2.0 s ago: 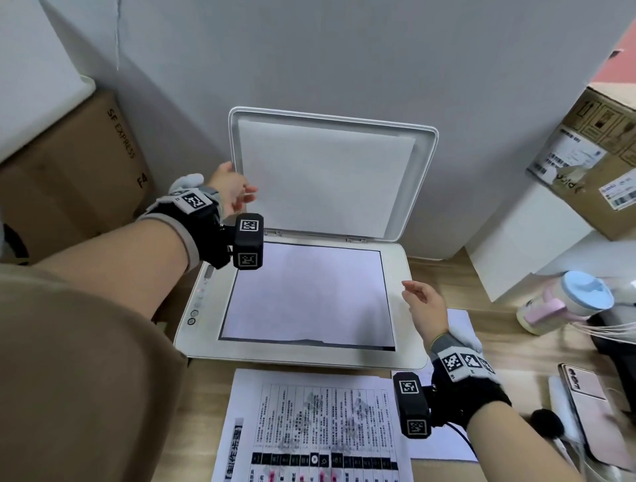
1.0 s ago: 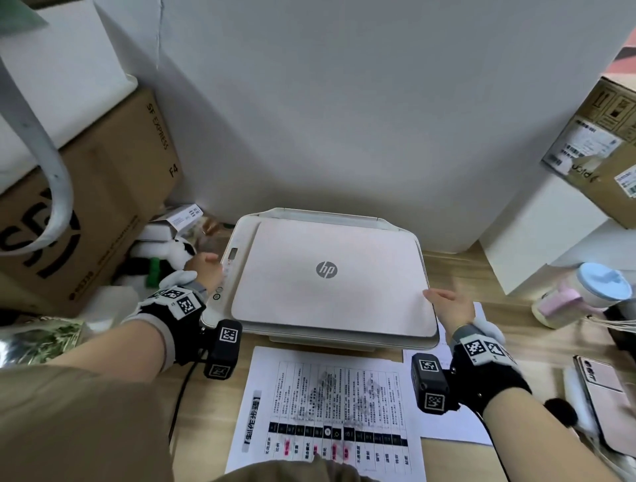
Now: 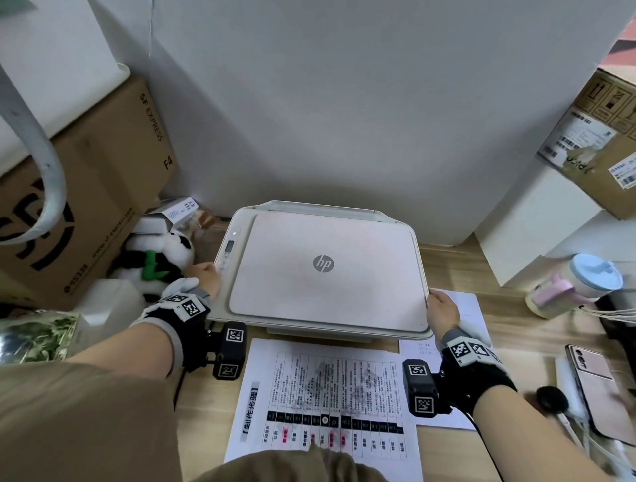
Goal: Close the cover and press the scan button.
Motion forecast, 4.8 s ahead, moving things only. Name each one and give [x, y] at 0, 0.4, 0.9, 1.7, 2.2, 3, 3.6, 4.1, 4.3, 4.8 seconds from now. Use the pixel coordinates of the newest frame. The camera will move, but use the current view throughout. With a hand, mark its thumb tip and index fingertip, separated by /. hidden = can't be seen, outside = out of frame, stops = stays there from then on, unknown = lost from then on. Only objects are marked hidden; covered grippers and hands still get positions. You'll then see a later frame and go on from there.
white HP scanner lid: [328, 268] [328, 268] [328, 268] [328, 268] [328, 268] [328, 268] [328, 268] [328, 268] [328, 267] [332, 233]
left hand: [211, 269]/[217, 272] [206, 287]/[206, 288] [203, 305]/[193, 288] [203, 303]/[196, 289] [203, 304]/[196, 288] [203, 303]/[196, 289] [203, 302]/[197, 287] [215, 284]/[217, 276] [227, 274]/[231, 286] [228, 205]/[234, 216]
right hand: [433, 299]/[424, 290] [434, 312]/[426, 299] [433, 321]/[429, 303] [433, 322]/[428, 302] [432, 320]/[428, 303] [433, 323]/[429, 304] [431, 322]/[426, 304] [430, 322]/[426, 304] [431, 321]/[429, 304] [453, 290]/[443, 276]

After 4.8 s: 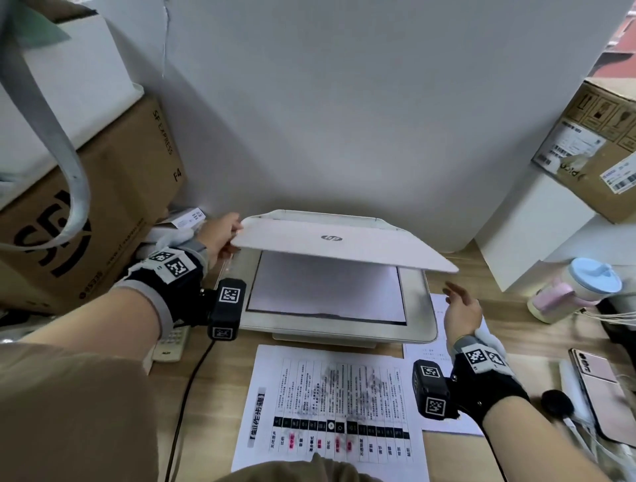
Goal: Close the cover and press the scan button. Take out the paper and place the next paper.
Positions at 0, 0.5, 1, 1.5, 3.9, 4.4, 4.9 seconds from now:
white HP scanner lid: [336, 241] [345, 177] [344, 171] stops
white sheet with plain text: [327, 286] [327, 286] [331, 274] [346, 247] [452, 379] stops
left hand: [236, 215]/[242, 226] [266, 157]/[271, 151] [264, 207]/[256, 199] [274, 251]/[278, 248] [278, 385]/[276, 392] [266, 374]/[268, 378] [262, 389]/[259, 391]
right hand: [454, 296]/[445, 282] [383, 282]/[397, 271] [385, 287]/[387, 286] [412, 265]/[408, 256] [451, 412]/[442, 417] [405, 399]/[409, 400] [403, 384]/[406, 385]

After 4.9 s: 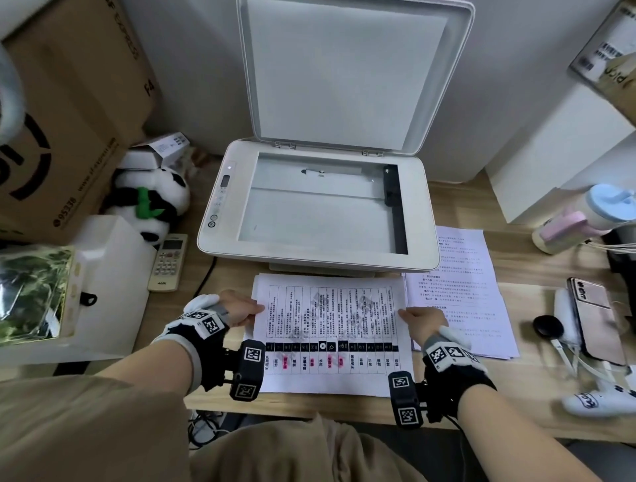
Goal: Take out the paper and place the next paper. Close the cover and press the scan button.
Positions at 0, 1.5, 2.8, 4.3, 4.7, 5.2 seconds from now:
white HP scanner lid: [347, 78] [347, 78] [347, 78] [346, 77] [344, 108] [334, 181]
sheet with black table stripe and pink marks: [332, 333] [359, 296] [326, 206] stops
left hand: [261, 314]/[258, 316] [290, 269]/[259, 269] [266, 209]/[261, 195] [257, 83]/[238, 65] [220, 95]/[229, 96] [235, 168]/[236, 174]
right hand: [400, 309]/[402, 311] [445, 271]/[444, 274] [387, 218]/[391, 207] [419, 191]/[414, 184] [441, 182]/[432, 178] [444, 198]/[442, 202]

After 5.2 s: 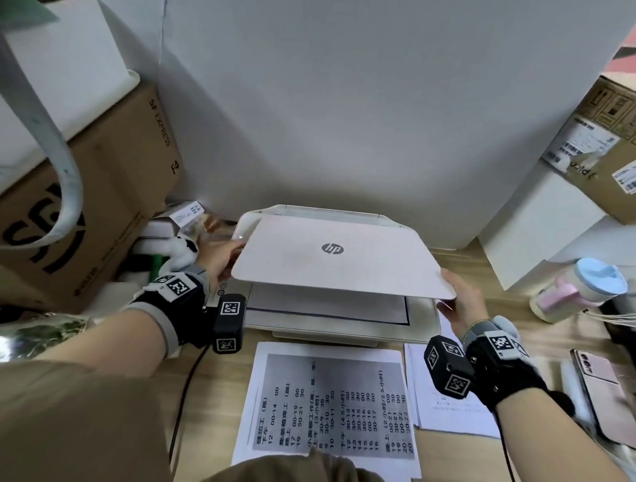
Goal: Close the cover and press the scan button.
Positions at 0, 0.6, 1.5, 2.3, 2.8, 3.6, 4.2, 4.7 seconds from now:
white HP scanner lid: [338, 253] [333, 272] stops
left hand: [247, 240]/[248, 246] [237, 272]/[240, 272] [223, 262]/[221, 277] [214, 298]/[210, 286] [212, 306]/[204, 292] stops
right hand: [440, 272]/[438, 275] [433, 293]/[431, 299] [437, 301]/[431, 307] [442, 323]/[435, 312] stops

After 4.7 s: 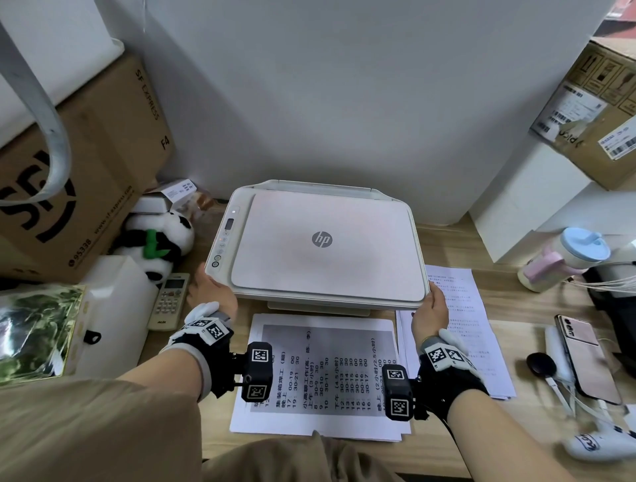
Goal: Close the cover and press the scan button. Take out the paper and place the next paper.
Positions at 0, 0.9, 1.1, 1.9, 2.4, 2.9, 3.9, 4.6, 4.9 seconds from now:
white HP scanner lid: [326, 244] [326, 244] [327, 243] [340, 138] stops
sheet with black table stripe and pink marks: hidden hidden hidden [323, 245] [322, 247] [334, 227] [351, 259] [490, 255] [467, 312]
left hand: [208, 278]/[199, 265] [237, 248]/[229, 238] [238, 245]/[229, 247] [263, 116]/[257, 103] [259, 172]/[266, 164] [260, 224]/[251, 213] [273, 259]/[278, 244] [313, 315]/[314, 342] [280, 334]/[283, 343]
right hand: [432, 293]/[427, 281] [426, 283]/[424, 271] [434, 276]/[427, 265] [381, 243]/[395, 237] [375, 250]/[383, 245] [397, 239]/[391, 234] [414, 275]/[410, 273] [475, 331]/[473, 331] [463, 363]/[459, 373]

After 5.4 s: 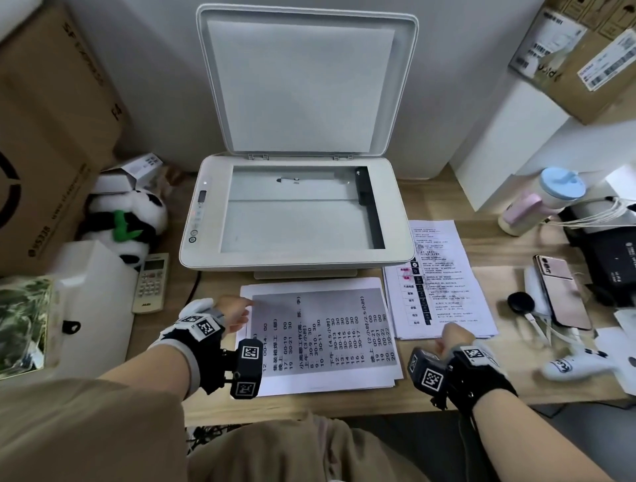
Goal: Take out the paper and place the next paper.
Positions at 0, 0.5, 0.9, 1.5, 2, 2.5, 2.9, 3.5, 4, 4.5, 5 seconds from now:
sheet with gray printed schedule: [320, 333] [314, 334] [315, 331] [333, 319] [333, 210] [309, 161] [307, 206] stops
left hand: [252, 303]/[254, 308] [241, 308]/[247, 312] [241, 308]/[246, 311] [270, 318]/[267, 311] [252, 179]/[247, 189] [228, 160]/[233, 161] [230, 220]/[235, 211] [242, 215]/[243, 203] [263, 224]/[253, 200] [264, 221]/[253, 201] [231, 127]/[222, 117]
right hand: [427, 327]/[433, 334] [379, 314]/[380, 308] [368, 307]/[377, 312] [400, 302]/[391, 300] [419, 191]/[412, 186] [390, 173]/[384, 171] [372, 220]/[372, 211] [363, 212]/[367, 203] [350, 226]/[360, 203] [351, 221]/[360, 200] [386, 180]/[381, 174]

